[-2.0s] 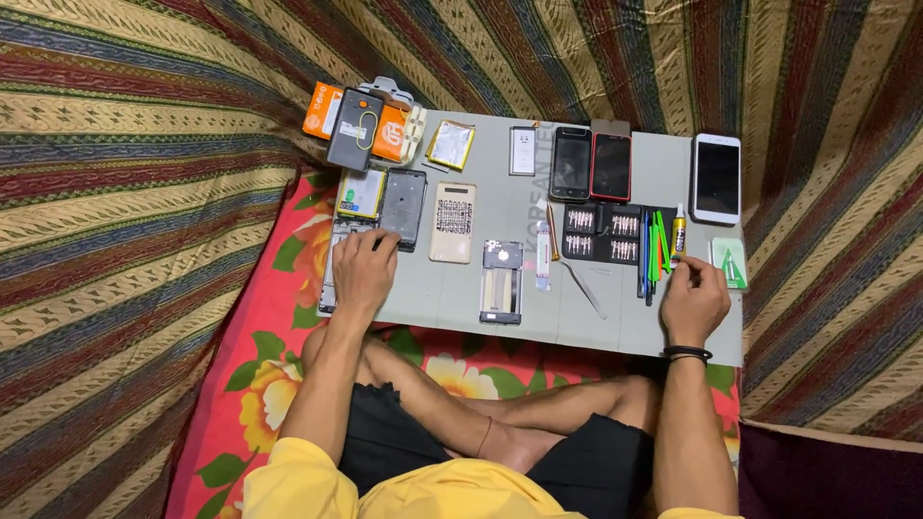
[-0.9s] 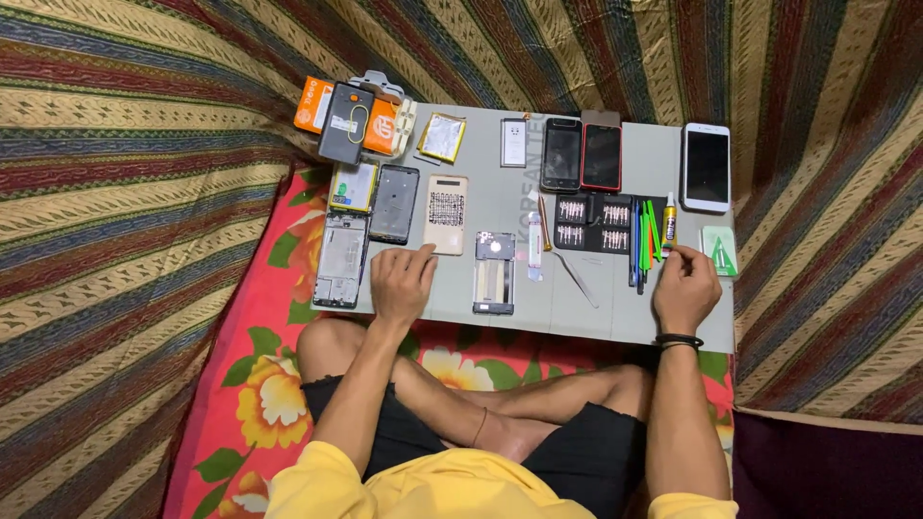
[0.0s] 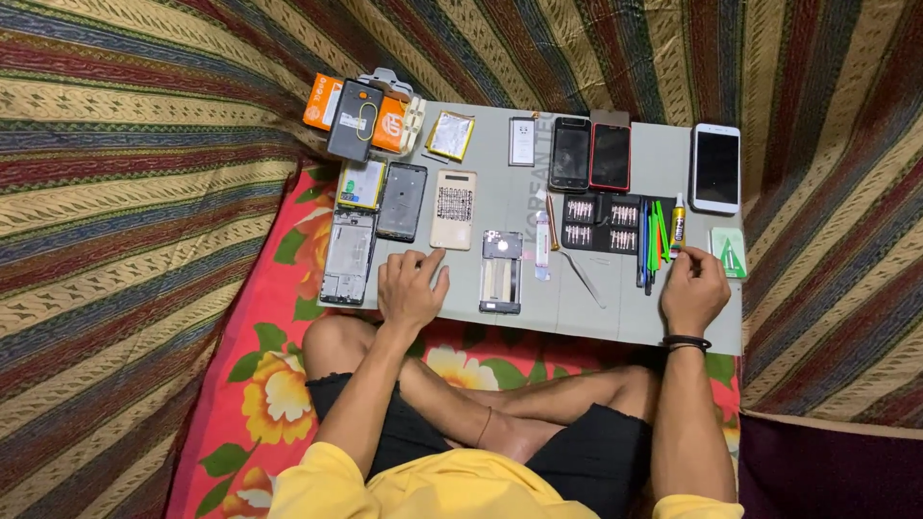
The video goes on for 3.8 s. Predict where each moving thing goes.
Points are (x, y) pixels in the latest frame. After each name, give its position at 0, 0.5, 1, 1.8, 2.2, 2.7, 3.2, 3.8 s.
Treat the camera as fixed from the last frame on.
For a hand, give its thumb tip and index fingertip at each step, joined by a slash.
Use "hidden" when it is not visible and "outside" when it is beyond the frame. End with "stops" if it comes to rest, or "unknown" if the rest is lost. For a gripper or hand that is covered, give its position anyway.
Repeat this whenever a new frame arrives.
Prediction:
left hand: (446, 266)/(442, 254) (447, 266)/(442, 249) (451, 262)/(443, 244) (454, 287)/(445, 268) (453, 294)/(444, 288) (448, 266)/(432, 287) stops

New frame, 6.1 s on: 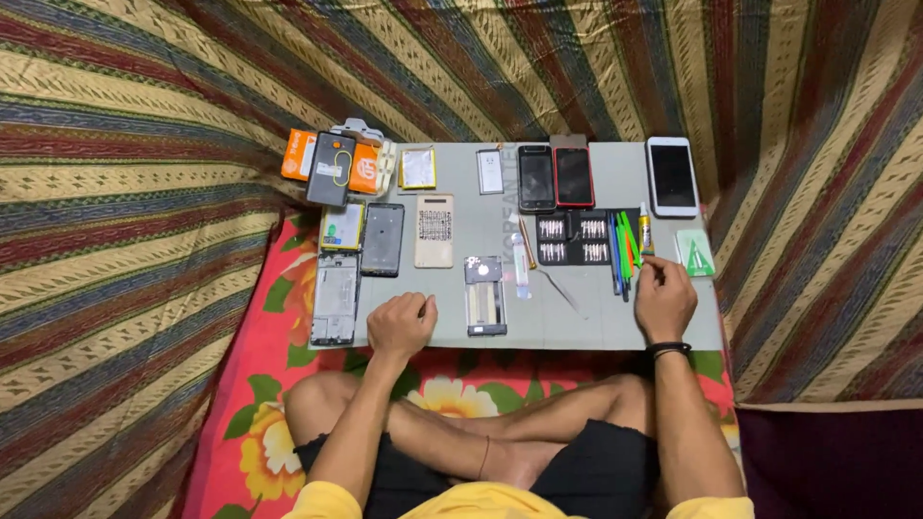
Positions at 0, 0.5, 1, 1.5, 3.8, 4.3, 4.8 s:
gold phone back cover with printed label: (434, 231) (434, 231) (431, 231) (434, 231) (510, 232) stops
left hand: (430, 297)/(416, 319) (428, 292)/(417, 311) (451, 265)/(431, 242) (453, 266)/(432, 239) (499, 282)/(491, 273) (505, 285)/(492, 281) (504, 288)/(488, 287)

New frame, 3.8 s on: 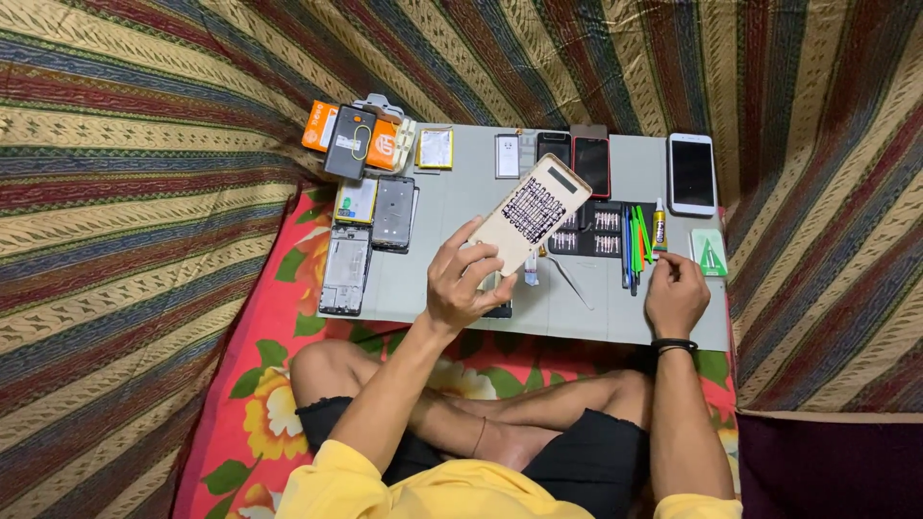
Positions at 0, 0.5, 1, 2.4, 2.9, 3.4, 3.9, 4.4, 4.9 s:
gold phone back cover with printed label: (526, 218) (528, 215) (525, 222) (449, 228) stops
left hand: (512, 267)/(504, 257) (518, 270)/(504, 266) (516, 274)/(501, 271) (462, 266)/(453, 265) (461, 267)/(454, 264) (459, 267)/(453, 264) (458, 268)/(454, 263) (455, 278)/(453, 273) (449, 278)/(450, 275)

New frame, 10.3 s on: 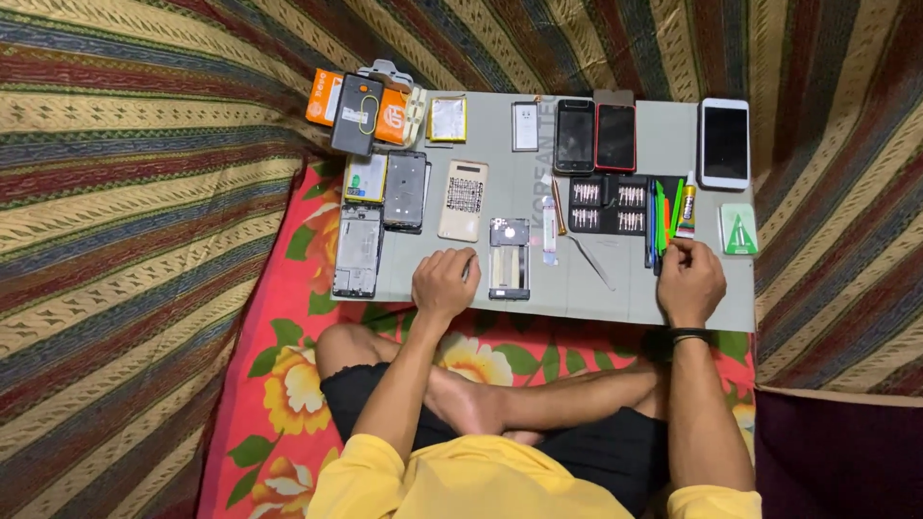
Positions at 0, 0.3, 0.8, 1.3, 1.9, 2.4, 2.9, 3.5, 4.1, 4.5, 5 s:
gray phone mid-frame: (509, 258) (509, 258) (509, 258) (508, 255) (511, 250) (506, 246) (504, 255) (503, 255) (503, 236) (488, 227) (488, 227)
left hand: (475, 258)/(473, 254) (475, 257)/(473, 253) (475, 257)/(472, 254) (540, 285)/(491, 241) (517, 285)/(492, 242) (516, 283)/(484, 247) (484, 279)/(476, 264) (494, 286)/(478, 267) (484, 277)/(476, 260) (442, 251)/(436, 245) (442, 254)/(438, 252)
right hand: (671, 250)/(674, 245) (672, 249)/(674, 244) (671, 250)/(674, 246) (670, 249)/(671, 245) (667, 247)/(669, 243) (668, 248)/(671, 245) (675, 247)/(675, 245) (666, 248)/(670, 244) (672, 248)/(674, 243) (603, 204)/(609, 189) (549, 170)/(573, 147)

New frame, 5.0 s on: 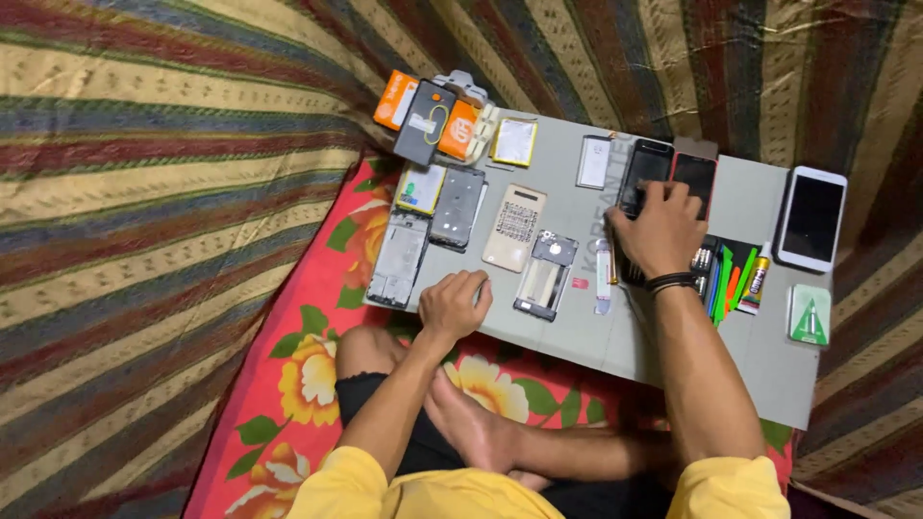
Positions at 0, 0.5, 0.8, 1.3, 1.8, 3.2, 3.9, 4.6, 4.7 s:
red smartphone: (692, 183) (690, 183) (692, 184) (719, 196) (661, 267) (532, 328) stops
left hand: (489, 281)/(485, 278) (490, 280)/(486, 280) (489, 280)/(486, 280) (489, 280)/(486, 280) (486, 282)/(484, 281) (552, 330)/(544, 289) (549, 337)/(539, 284) (559, 349)/(548, 285) (556, 350)/(546, 284)
right hand: (615, 214)/(645, 194) (670, 197)/(698, 185) (674, 201)/(707, 186) (696, 214)/(735, 198) (681, 288)/(668, 262) (578, 309)/(573, 294) (588, 313)/(566, 297) (597, 313)/(565, 298) (597, 312)/(565, 300)

